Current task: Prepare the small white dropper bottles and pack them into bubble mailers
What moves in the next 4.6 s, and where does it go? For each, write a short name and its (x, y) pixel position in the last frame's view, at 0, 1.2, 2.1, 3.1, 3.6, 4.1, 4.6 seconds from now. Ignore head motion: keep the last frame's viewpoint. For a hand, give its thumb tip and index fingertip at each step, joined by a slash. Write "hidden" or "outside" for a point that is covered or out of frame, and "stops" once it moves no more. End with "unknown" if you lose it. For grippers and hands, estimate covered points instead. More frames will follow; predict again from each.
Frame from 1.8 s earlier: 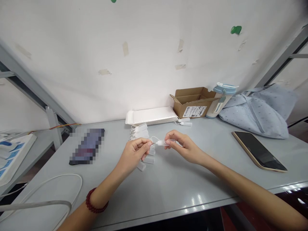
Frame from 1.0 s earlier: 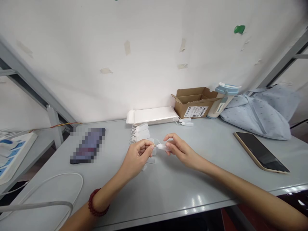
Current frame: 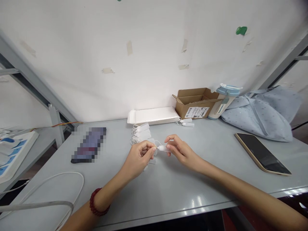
small white dropper bottle: (164, 148) (142, 127) stops
left hand: (156, 148)/(156, 153) (129, 126)/(130, 127) (132, 130)/(135, 126) (135, 130)/(136, 126) (132, 131)/(134, 126) stops
right hand: (168, 145)/(165, 144) (178, 129)/(177, 124) (186, 127)/(183, 124) (189, 127)/(186, 123) (189, 127)/(186, 123) (190, 125)/(187, 119) (188, 127)/(185, 123)

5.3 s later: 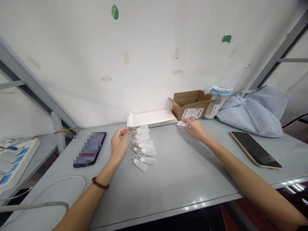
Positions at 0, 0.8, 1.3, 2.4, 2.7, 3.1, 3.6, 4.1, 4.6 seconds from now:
small white dropper bottle: (182, 124) (169, 143) (169, 144) (168, 147) (167, 148) (167, 150) (167, 152) (152, 140) (143, 140)
left hand: (127, 134)/(128, 129) (151, 142)/(152, 138) (156, 147)/(158, 149) (156, 148)/(159, 152) (156, 150)/(159, 153) (157, 152)/(160, 157) (158, 155)/(160, 161) (144, 140)/(143, 146) (136, 140)/(134, 146)
right hand: (186, 126)/(182, 122) (167, 144)/(163, 142) (167, 146)/(163, 143) (167, 148)/(162, 147) (166, 149)/(161, 148) (165, 152)/(160, 150) (164, 154)/(159, 154) (168, 141)/(166, 139) (178, 129)/(175, 127)

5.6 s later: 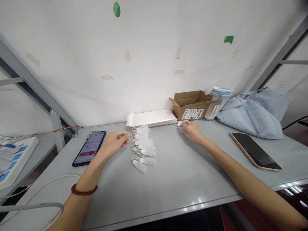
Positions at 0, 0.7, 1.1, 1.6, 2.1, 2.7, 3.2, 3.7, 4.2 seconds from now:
small white dropper bottle: (181, 124) (181, 124) (182, 125) (177, 129) (167, 140) (164, 144) (164, 145) (164, 146) (164, 151)
left hand: (132, 135)/(132, 139) (134, 136)/(133, 142) (136, 136)/(134, 143) (137, 136)/(135, 142) (147, 143)/(148, 140) (152, 146)/(152, 153) (154, 146)/(151, 154) (155, 148)/(154, 155) (156, 154)/(155, 160)
right hand: (182, 131)/(180, 127) (184, 129)/(181, 125) (183, 129)/(181, 126) (178, 130)/(175, 129) (170, 139)/(164, 140) (168, 142)/(163, 144) (168, 143)/(162, 145) (167, 143)/(162, 146) (165, 150)/(160, 150)

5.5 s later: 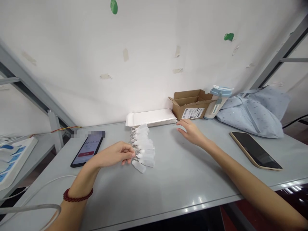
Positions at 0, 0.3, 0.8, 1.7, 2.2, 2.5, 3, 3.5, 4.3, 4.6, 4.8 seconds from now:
small white dropper bottle: (183, 122) (183, 122) (183, 122) (176, 132) (168, 146) (168, 149) (167, 151) (166, 151) (165, 156) (165, 155) (154, 154)
left hand: (137, 155)/(131, 163) (137, 156)/(131, 164) (136, 150)/(130, 160) (149, 146)/(151, 150) (154, 150)/(156, 148) (156, 152)/(157, 156) (157, 149)/(156, 157) (157, 149)/(156, 157) (160, 155)/(157, 162) (161, 154)/(157, 164) (148, 152)/(141, 161)
right hand: (178, 128)/(175, 126) (186, 126)/(182, 122) (187, 127)/(183, 121) (173, 132)/(171, 132) (167, 142)/(162, 141) (165, 144)/(161, 143) (164, 146)/(159, 146) (164, 146)/(159, 146) (161, 151)/(159, 149) (161, 148)/(158, 149) (167, 136)/(164, 141)

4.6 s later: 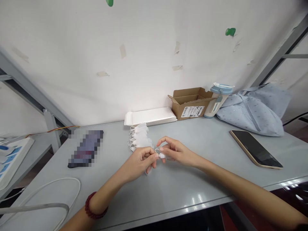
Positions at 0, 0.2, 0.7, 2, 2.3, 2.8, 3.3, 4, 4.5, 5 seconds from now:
small white dropper bottle: (141, 127) (141, 127) (141, 127) hidden hidden hidden hidden (139, 127) (136, 127) (153, 133)
small white dropper bottle: (164, 155) (153, 154) (143, 161) (143, 165) stops
white bubble mailer: (150, 116) (150, 116) (150, 116) (143, 119) (153, 126) (172, 146) (174, 135) (180, 132) (180, 133) (178, 134)
left hand: (160, 154)/(156, 164) (147, 152)/(140, 161) (137, 155)/(130, 164) (117, 122)/(126, 127) (131, 135)/(134, 133) (152, 147)/(150, 152) (133, 132)/(134, 140) (129, 134)/(134, 130) (126, 131)/(129, 128) (145, 143)/(151, 139)
right hand: (160, 148)/(157, 148) (167, 135)/(163, 141) (169, 132)/(169, 136) (172, 122)/(169, 126) (169, 133)/(166, 127) (164, 160)/(155, 135) (170, 141)/(163, 128) (172, 136)/(166, 125) (172, 137)/(166, 127) (171, 139)/(164, 129)

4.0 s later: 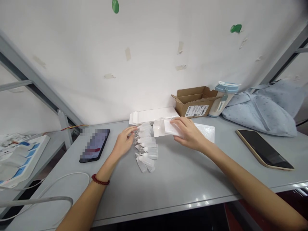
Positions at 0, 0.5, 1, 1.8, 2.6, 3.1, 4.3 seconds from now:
small white dropper bottle: (144, 126) (140, 126) (157, 132) hidden hidden hidden hidden
small white dropper bottle: hidden (147, 131) (146, 130) (145, 130) (146, 128) (154, 131) hidden
left hand: (135, 133)/(139, 129) (132, 129)/(134, 126) (150, 141)/(155, 138) (136, 136)/(142, 136) (135, 134)/(142, 130) (140, 136)/(147, 131) (137, 141)/(137, 142)

